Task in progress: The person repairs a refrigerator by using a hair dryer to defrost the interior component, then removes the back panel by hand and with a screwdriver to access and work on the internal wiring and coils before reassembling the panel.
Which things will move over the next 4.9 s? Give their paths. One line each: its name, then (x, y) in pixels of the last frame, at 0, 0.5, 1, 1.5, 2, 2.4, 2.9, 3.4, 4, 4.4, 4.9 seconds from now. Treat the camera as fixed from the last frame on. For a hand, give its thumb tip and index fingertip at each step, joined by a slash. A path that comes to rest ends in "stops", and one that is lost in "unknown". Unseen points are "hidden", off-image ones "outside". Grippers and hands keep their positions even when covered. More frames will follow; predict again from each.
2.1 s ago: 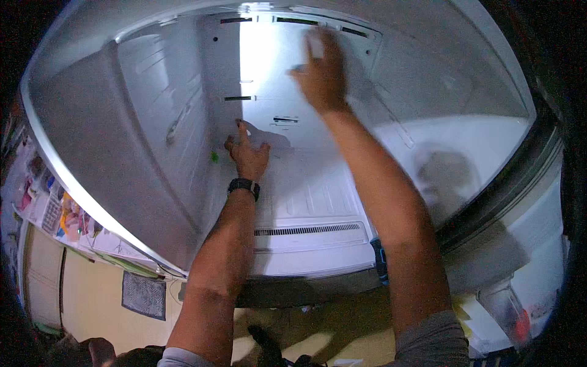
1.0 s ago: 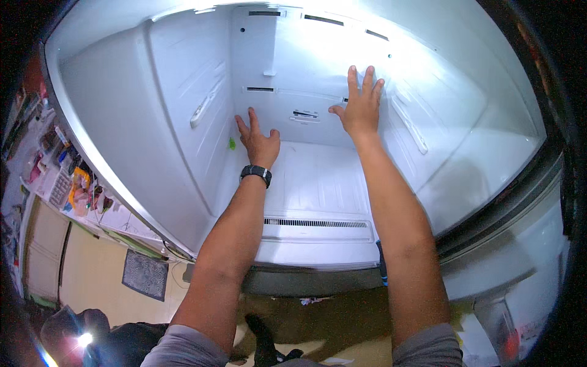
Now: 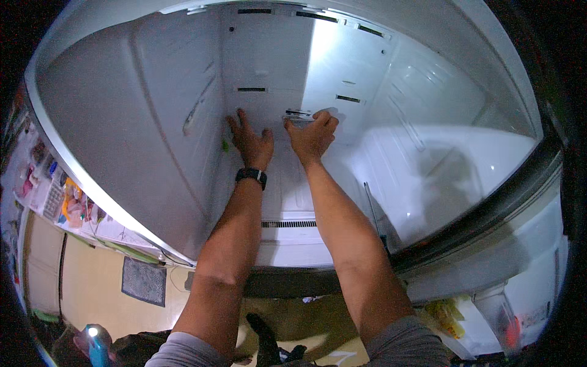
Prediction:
left hand: (265, 131)/(238, 110) (261, 130)/(235, 110) (263, 131)/(239, 111) (262, 130)/(238, 113) (262, 131)/(239, 115) (259, 130)/(237, 116) (261, 133)/(245, 124) (271, 134)/(270, 131) (282, 137)/(282, 135) (309, 132)/(315, 136) (311, 119)/(315, 121)
right hand: (289, 122)/(317, 115) (284, 121)/(309, 113) (318, 137)/(337, 131) (342, 222)/(351, 218) (332, 229)/(339, 224) (331, 230)/(337, 227) (331, 231)/(337, 228) (333, 231)/(339, 227) (335, 230)/(341, 229) (334, 229)/(340, 228) (332, 228)/(338, 225)

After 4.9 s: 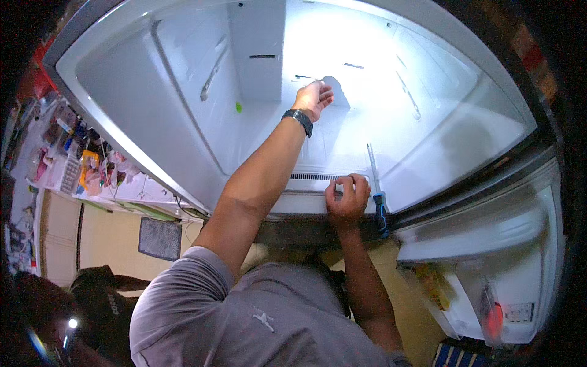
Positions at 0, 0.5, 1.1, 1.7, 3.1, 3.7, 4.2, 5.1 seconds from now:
left hand: (321, 83)/(326, 85) (279, 46)/(270, 33) (269, 14)/outside (272, 9)/outside outside outside outside (269, 80)/(265, 59)
right hand: (336, 183)/(342, 181) (335, 180)/(345, 171) (347, 26)/(382, 13) (355, 9)/(371, 4) (359, 14)/(375, 6) (367, 19)/(400, 20) (360, 28)/(399, 33) (361, 44)/(394, 40)

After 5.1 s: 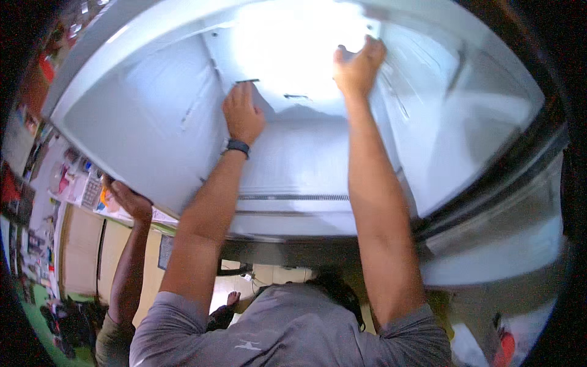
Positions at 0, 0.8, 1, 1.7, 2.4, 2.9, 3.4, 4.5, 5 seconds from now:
blue and black screwdriver: hidden (356, 190) (346, 175) (294, 110) (294, 103) (305, 105) (329, 139) (308, 138) (309, 116)
white vented freezer back panel: (298, 62) (292, 67) (291, 67) (290, 71) (290, 66) (287, 79) (295, 91) (295, 95) (291, 88)
left hand: (256, 104)/(248, 83) (252, 110)/(232, 90) (254, 104)/(226, 92) (253, 108)/(228, 92) (251, 113)/(240, 99) (249, 120)/(235, 107) (249, 114)/(224, 96) (354, 52)/(362, 43) (367, 52)/(372, 45)
right hand: (337, 52)/(370, 40) (353, 175)/(354, 164) (318, 153)/(314, 136) (255, 96)/(258, 90) (254, 93)/(253, 92) (255, 99)/(257, 97) (308, 91)/(312, 86) (321, 98)/(312, 98) (341, 82)/(334, 86)

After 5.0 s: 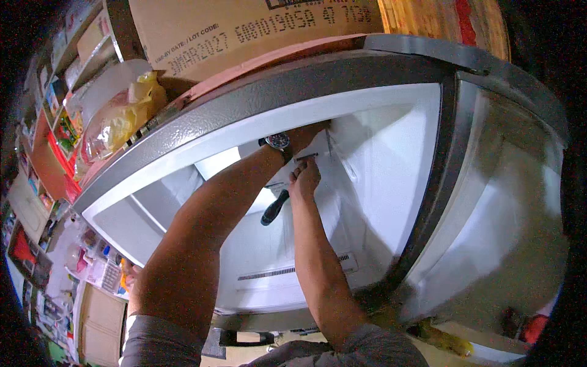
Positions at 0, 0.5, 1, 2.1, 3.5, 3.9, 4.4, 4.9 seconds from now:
blue and black screwdriver: (283, 196) (283, 200) (283, 196) (280, 199) (334, 233) (334, 230) (336, 237) (333, 228)
white vented freezer back panel: (266, 174) (265, 173) (269, 172) (271, 173) (270, 165) (272, 158) (277, 166) (278, 164)
left hand: (320, 122)/(323, 113) (313, 127)/(326, 114) (320, 126)/(328, 119) (322, 136)/(334, 126) (322, 138)/(331, 129) (270, 190)/(258, 186) (259, 189)/(264, 195) (256, 183)/(265, 189)
right hand: (309, 156)/(304, 162) (310, 161)/(303, 168) (311, 156)/(305, 163) (311, 164)/(305, 172) (316, 196)/(340, 180) (318, 191)/(338, 177) (320, 194)/(339, 183) (318, 189)/(336, 176)

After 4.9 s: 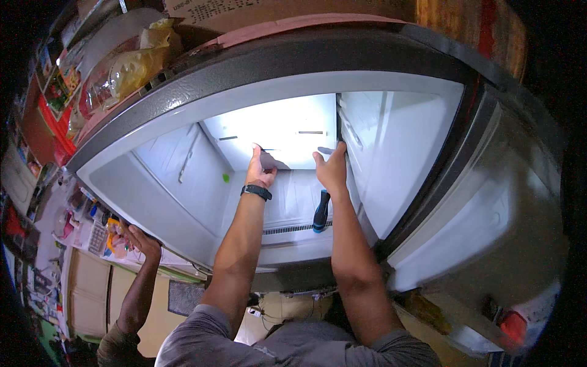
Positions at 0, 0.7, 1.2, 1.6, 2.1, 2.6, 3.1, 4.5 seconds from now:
blue and black screwdriver: (326, 195) (329, 205) (323, 199) (330, 198) (300, 218) (204, 303) (196, 295) hidden
white vented freezer back panel: (277, 127) (270, 124) (271, 121) (271, 126) (265, 126) (271, 123) (277, 121) (273, 121)
left hand: (253, 144)/(261, 150) (259, 155)/(259, 153) (260, 114)/(210, 105) (265, 135)/(225, 111) (300, 234)/(293, 213) (200, 318)/(207, 302) (193, 300)/(197, 294) (225, 247)/(213, 229)
right hand: (315, 154)/(334, 144) (316, 159)/(335, 152) (321, 149)/(338, 151) (330, 149)/(339, 147) (317, 168)/(314, 166) (321, 150)/(344, 137) (317, 151)/(344, 140) (321, 142)/(338, 131)

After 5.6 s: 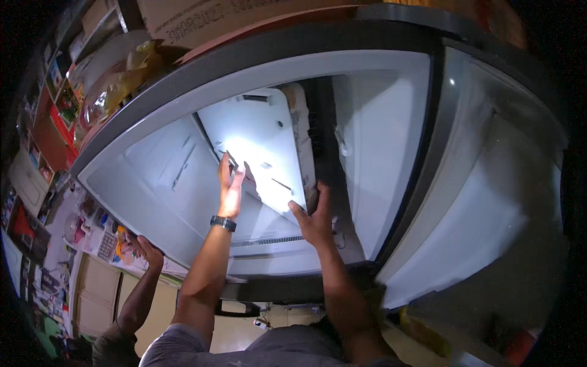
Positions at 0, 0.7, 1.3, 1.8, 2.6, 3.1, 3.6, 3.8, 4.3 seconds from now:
white vented freezer back panel: (260, 149) (258, 152) (250, 158) (259, 144) (268, 142) (253, 161) (203, 181) (198, 181) (190, 180)
left hand: (240, 167)/(229, 155) (308, 162)/(266, 125) (310, 163)/(276, 129) (326, 160)/(282, 122) (322, 182)/(264, 159) (258, 181)/(202, 147) (209, 181)/(172, 169) (196, 185)/(144, 178) (208, 182)/(135, 167)
right hand: (292, 204)/(313, 182) (335, 166)/(316, 162) (312, 97)/(311, 97) (325, 104)/(319, 101) (294, 126)/(314, 101) (263, 164)/(306, 127) (245, 222)/(240, 170) (248, 175)/(243, 157) (236, 134)/(240, 124)

